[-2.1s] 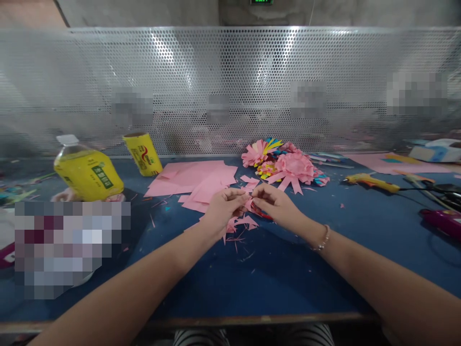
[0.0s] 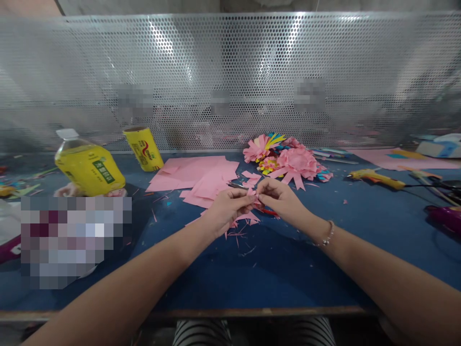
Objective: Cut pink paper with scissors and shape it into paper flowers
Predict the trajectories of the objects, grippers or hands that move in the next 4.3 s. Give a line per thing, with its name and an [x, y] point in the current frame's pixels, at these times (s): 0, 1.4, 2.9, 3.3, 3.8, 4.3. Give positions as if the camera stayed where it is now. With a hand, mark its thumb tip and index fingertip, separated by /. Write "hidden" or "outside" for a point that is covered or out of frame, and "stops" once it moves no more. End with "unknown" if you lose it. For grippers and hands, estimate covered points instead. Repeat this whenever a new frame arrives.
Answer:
left hand: [259, 197]/[257, 199] [255, 195]/[254, 197] [256, 191]/[252, 197] [257, 194]/[252, 205] [256, 191]/[256, 206] [254, 196]/[250, 210]
right hand: [258, 198]/[260, 195] [259, 195]/[257, 196] [258, 195]/[261, 203] stops

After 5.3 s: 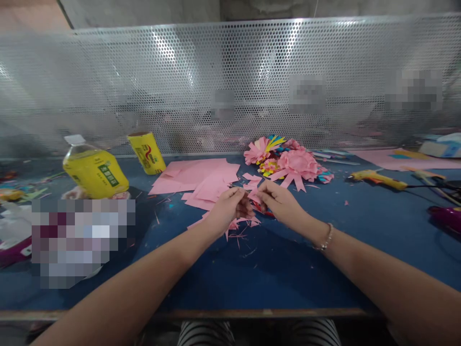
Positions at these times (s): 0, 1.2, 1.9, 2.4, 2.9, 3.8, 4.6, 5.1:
left hand: [248, 188]/[248, 198] [255, 196]/[251, 196] [256, 200]/[252, 199] [253, 200]/[251, 198] [254, 198]/[258, 196] [256, 200]/[260, 198] [256, 199]/[255, 191] [254, 197]/[255, 193]

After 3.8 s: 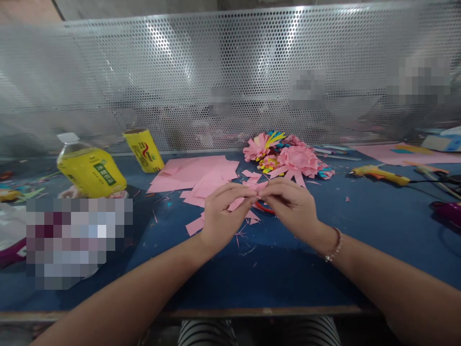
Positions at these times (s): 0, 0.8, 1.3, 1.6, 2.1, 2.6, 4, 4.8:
small folded pink paper piece: [257, 190] [254, 190] [254, 191] [255, 188] [254, 189] [254, 190] [255, 193] [223, 179]
left hand: [255, 198]/[258, 196] [255, 197]/[253, 188] [253, 195]/[254, 190] [253, 194]/[253, 191] [252, 194]/[254, 192] [254, 195]/[253, 194] [257, 199]/[254, 195] [227, 178]/[226, 178]
right hand: [262, 194]/[256, 199] [259, 191]/[256, 195] [258, 192]/[258, 196] [257, 192]/[260, 180] [254, 191]/[257, 190] [256, 190]/[259, 192] [254, 195]/[255, 195] [248, 213]/[241, 213]

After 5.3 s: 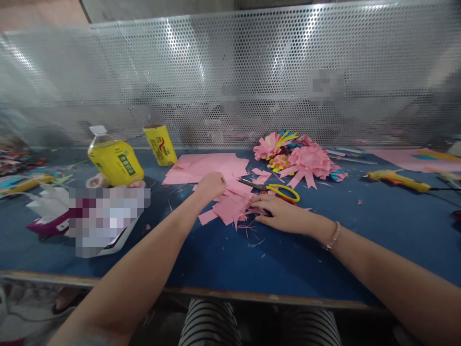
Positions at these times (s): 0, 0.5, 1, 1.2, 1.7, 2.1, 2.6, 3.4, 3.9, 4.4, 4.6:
pink paper sheet: [230, 207] [230, 207] [239, 199] [241, 197] [258, 188] [264, 184] [263, 190] [259, 197] [261, 198] [249, 190] [248, 190]
left hand: [221, 182]/[225, 184] [220, 171]/[226, 172] [239, 204]/[241, 193] [243, 197]/[245, 184] [259, 188]/[255, 188] [254, 182]/[252, 180] [258, 185]/[254, 183] [266, 199]/[262, 191] [260, 184]/[260, 188] [247, 178]/[249, 183] [247, 178]/[251, 181]
right hand: [256, 218]/[246, 211] [261, 207]/[253, 196] [263, 204]/[254, 196] [263, 201]/[255, 190] [265, 192]/[266, 192] [271, 184]/[272, 176] [270, 186]/[273, 175] [260, 194]/[262, 186] [263, 192]/[269, 187] [278, 200]/[275, 198] [284, 205]/[281, 196]

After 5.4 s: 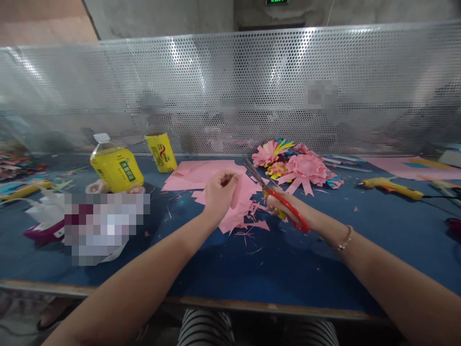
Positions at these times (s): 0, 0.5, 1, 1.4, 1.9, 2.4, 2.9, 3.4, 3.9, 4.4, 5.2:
pink paper sheet: [243, 190] [245, 191] [243, 189] [243, 189] [246, 190] [247, 191] [247, 190] [246, 191] [246, 192] [260, 199] [259, 201]
red and yellow scissors: [268, 191] [265, 194] [262, 194] [262, 193] [266, 195] [266, 195] [267, 194] [272, 195] [268, 201] [278, 212] [278, 212]
left hand: [238, 175]/[239, 176] [238, 175]/[239, 174] [238, 174]/[239, 173] [238, 173]/[239, 171] [239, 176]/[240, 175] [243, 177]/[243, 178] [243, 177]/[243, 178] [241, 176]/[243, 177] [246, 182]/[245, 175] [253, 187]/[252, 189] [251, 188]/[250, 190]
right hand: [263, 199]/[268, 204] [261, 200]/[269, 209] [260, 198]/[270, 210] [259, 201]/[271, 211] [265, 196]/[272, 213] [264, 195]/[271, 212] [260, 195]/[270, 210] [260, 200]/[273, 203] [263, 197]/[261, 196] [267, 192]/[273, 195] [266, 198]/[253, 196]

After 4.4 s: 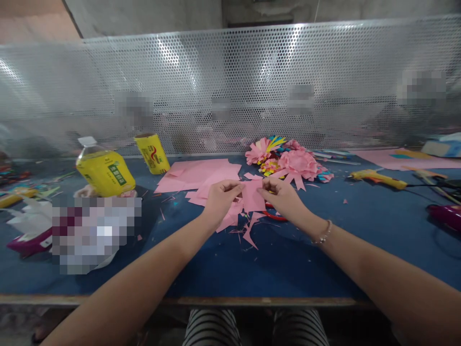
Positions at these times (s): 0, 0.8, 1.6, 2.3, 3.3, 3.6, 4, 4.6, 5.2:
right hand: [258, 189]/[264, 192] [258, 195]/[245, 194] [256, 201]/[244, 195] [254, 192]/[255, 192] [252, 195]/[254, 194] [252, 195]/[255, 193] [251, 196]/[253, 193] [252, 195]/[255, 192] [251, 196]/[252, 195]

